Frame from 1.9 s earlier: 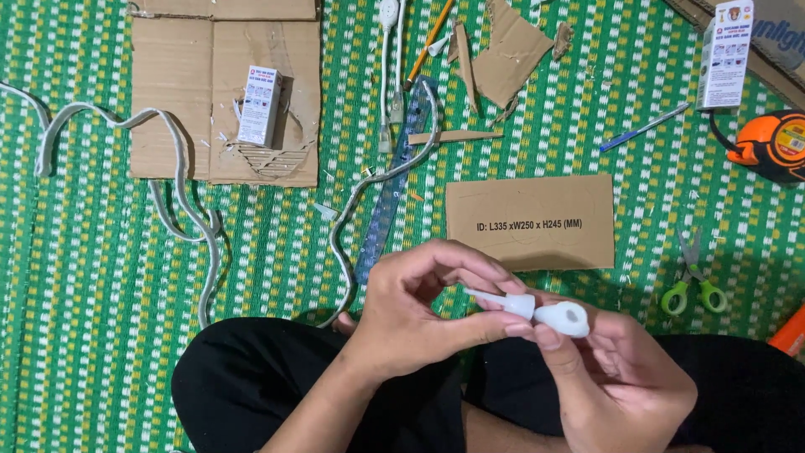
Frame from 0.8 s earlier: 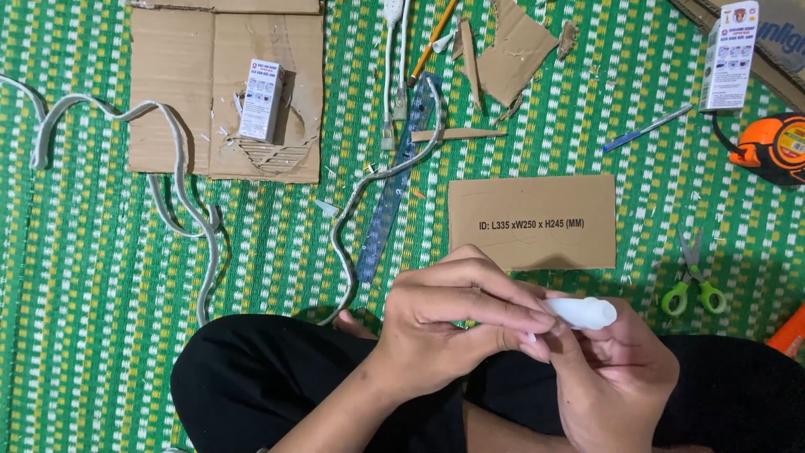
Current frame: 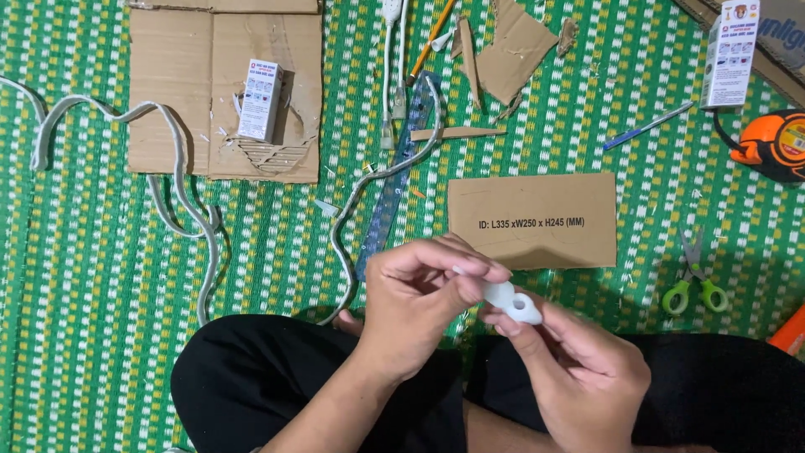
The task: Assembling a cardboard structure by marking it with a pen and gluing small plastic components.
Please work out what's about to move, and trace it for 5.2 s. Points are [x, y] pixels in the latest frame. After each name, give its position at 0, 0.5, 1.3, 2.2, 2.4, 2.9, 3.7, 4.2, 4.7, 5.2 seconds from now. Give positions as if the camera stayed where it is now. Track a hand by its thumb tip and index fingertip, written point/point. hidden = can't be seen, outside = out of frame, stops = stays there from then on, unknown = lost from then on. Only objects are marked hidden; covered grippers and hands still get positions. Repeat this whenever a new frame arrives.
small white glue bottle with nozzle: [519, 306] [521, 305] [520, 297] [519, 297] [517, 300] [515, 300] [510, 307] [514, 341] [545, 244] [529, 191]
left hand: [479, 286]/[477, 275] [506, 305]/[497, 281] [500, 283]/[487, 273] [493, 285]/[488, 265] [489, 288]/[490, 257] [505, 313]/[506, 257] [504, 323]/[503, 275] [504, 342]/[482, 296] [500, 299]/[483, 194] [464, 267]/[450, 254]
right hand: [509, 327]/[521, 295] [508, 322]/[514, 294] [509, 307]/[522, 285] [508, 312]/[524, 284] [505, 315]/[512, 289] [508, 318]/[511, 295] [510, 327]/[494, 319] [531, 338]/[504, 324] [555, 250]/[542, 244] [526, 192]/[527, 192]

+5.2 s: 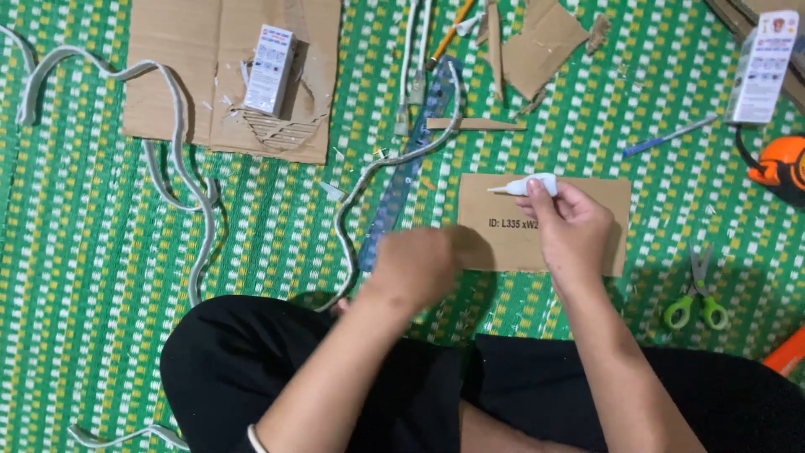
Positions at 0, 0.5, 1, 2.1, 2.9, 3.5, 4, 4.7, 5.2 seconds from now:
small white glue bottle with nozzle: [535, 185] [524, 179] [514, 176] [497, 181] [512, 176] [512, 170] [521, 165] [523, 180] [531, 189]
left hand: [461, 258]/[445, 243] [487, 287]/[470, 256] [480, 283]/[475, 253] [477, 266]/[470, 255] [474, 176]/[479, 168] [496, 169]/[497, 172] [507, 180]/[508, 161] [524, 193]/[507, 171] [518, 193]/[517, 178]
right hand: [533, 186]/[532, 186] [521, 178]/[528, 178] [516, 171]/[518, 174] [490, 181]/[499, 180] [517, 178]/[517, 170] [513, 172]/[514, 169] [526, 170]/[529, 160] [521, 188]/[525, 173] [525, 198]/[525, 161]

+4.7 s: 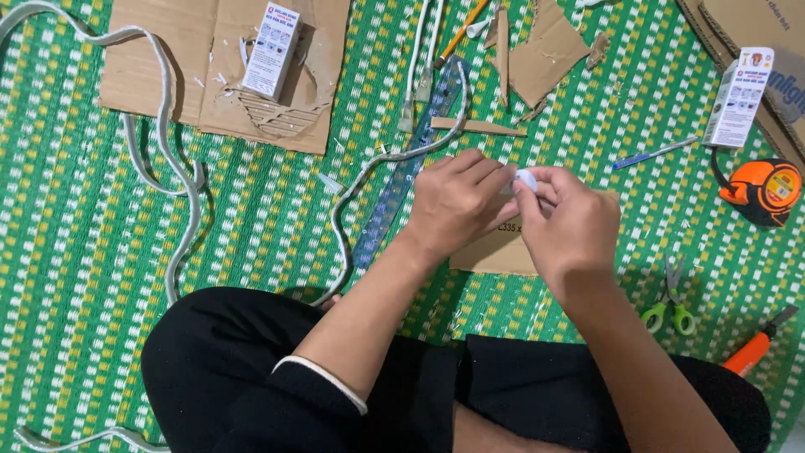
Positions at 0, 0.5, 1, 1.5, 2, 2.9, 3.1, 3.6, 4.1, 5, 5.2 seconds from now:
small white glue bottle with nozzle: [525, 181] [534, 189] [543, 200] [559, 205] [573, 209] [571, 213] [561, 217] [515, 220] [500, 228] [503, 226] [522, 224]
left hand: [525, 193]/[510, 171] [521, 193]/[522, 177] [533, 246]/[520, 263] [533, 214]/[538, 202] [548, 213]/[556, 200] [555, 218]/[572, 202] [546, 219]/[565, 212] [524, 206]/[550, 236] [526, 215]/[534, 241] [521, 222]/[529, 243] [498, 216]/[529, 230]
right hand: [521, 189]/[525, 175] [527, 198]/[530, 161] [545, 219]/[560, 185] [564, 221]/[581, 191] [574, 224]/[595, 195] [581, 226]/[588, 208] [566, 223]/[558, 233] [527, 213]/[513, 253] [516, 232]/[508, 273] [513, 227]/[518, 271] [519, 227]/[533, 264]

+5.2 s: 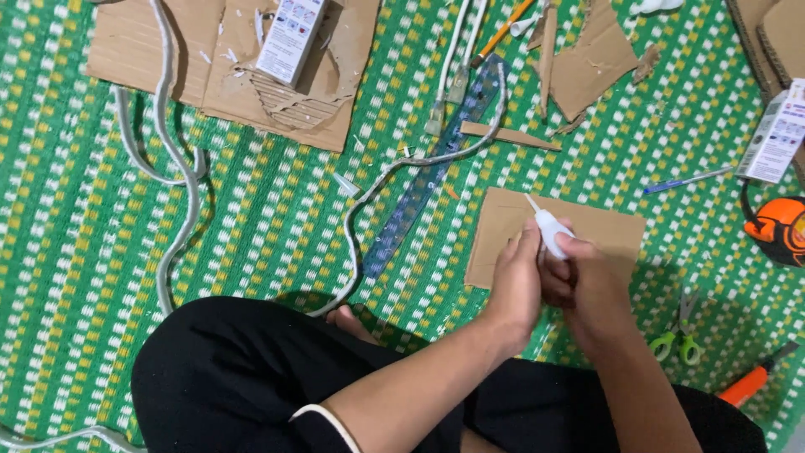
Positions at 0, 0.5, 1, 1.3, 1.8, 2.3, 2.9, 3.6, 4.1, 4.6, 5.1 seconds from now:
small white glue bottle with nozzle: [553, 234] [565, 246] [561, 246] [556, 242] [540, 244] [519, 234] [516, 231] [575, 229] [568, 258] [553, 257] [550, 320]
translucent conical glue cap: [346, 185] [346, 185] [346, 185] [346, 185] [346, 185] [346, 185] [346, 185] [346, 185] [335, 172] [326, 160] [317, 149]
left hand: [528, 222]/[560, 240] [541, 222]/[573, 229] [540, 226]/[573, 226] [540, 240]/[566, 223] [568, 236]/[569, 241] [538, 224]/[543, 247] [539, 230]/[543, 247] [577, 246]/[582, 238] [359, 131]/[318, 142] [320, 144]/[303, 126] [308, 146]/[316, 126]
right hand: [551, 237]/[561, 278] [559, 271]/[568, 249] [550, 266]/[563, 251] [550, 266]/[576, 238] [548, 282]/[546, 258] [530, 267]/[532, 269] [529, 270]/[525, 246] [539, 259]/[546, 253] [540, 253]/[542, 252] [527, 258]/[533, 253] [526, 318]/[525, 307]

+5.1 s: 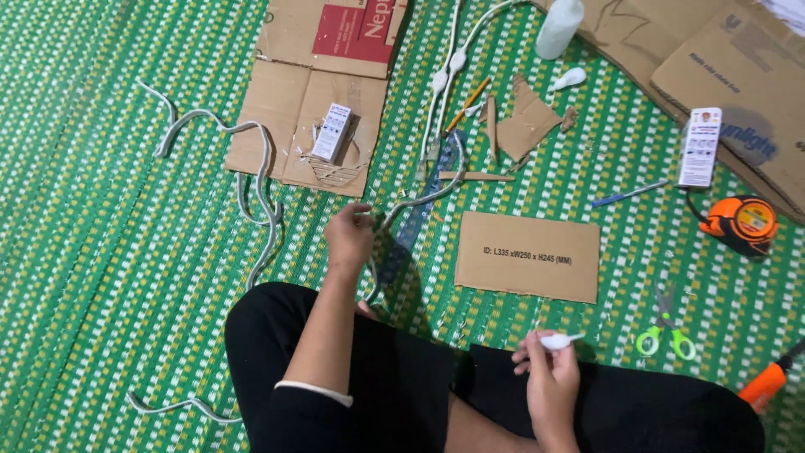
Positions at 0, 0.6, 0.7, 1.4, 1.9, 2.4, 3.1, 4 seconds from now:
small white glue bottle with nozzle: [555, 341] [524, 354] [522, 352] [518, 349] [522, 356] [560, 442] outside outside
translucent conical glue cap: [366, 216] [437, 333] [454, 372] [477, 390] [466, 356] [571, 415] outside hidden
left hand: [364, 220]/[369, 210] [433, 330]/[445, 326] [462, 369]/[465, 346] [454, 362]/[483, 326] [442, 341]/[459, 310] [534, 381]/[552, 375] outside outside
right hand: [531, 339]/[532, 332] [502, 360]/[505, 351] [501, 358]/[504, 350] [499, 352]/[505, 347] [504, 355]/[506, 359] [540, 450]/[531, 451] outside outside

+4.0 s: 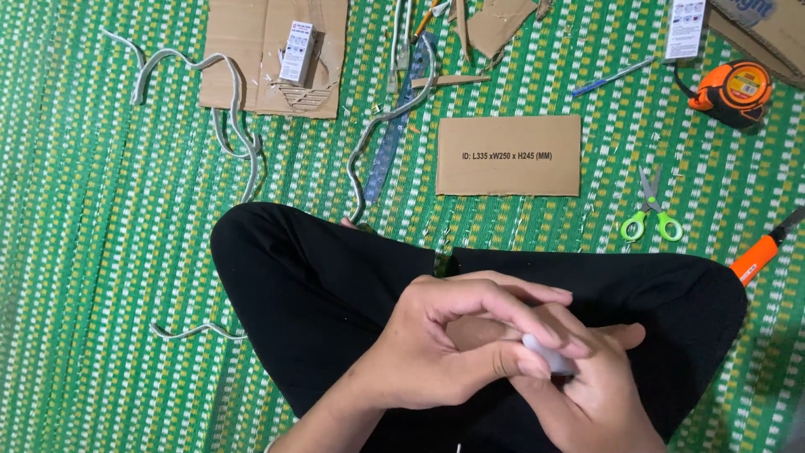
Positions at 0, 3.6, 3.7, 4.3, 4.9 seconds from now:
small white glue bottle with nozzle: [550, 355] [479, 223] [465, 217] [402, 183] [419, 163]
white super glue box with open flap: [686, 25] [686, 25] [686, 25] outside [686, 231]
left hand: [539, 365]/[540, 342] [473, 225]/[482, 214] [473, 217]/[479, 203] [416, 186]/[413, 176] [426, 167]/[424, 158]
right hand: [513, 370]/[510, 327] [494, 197]/[487, 201] [566, 156]/[596, 89] outside [650, 289]/outside

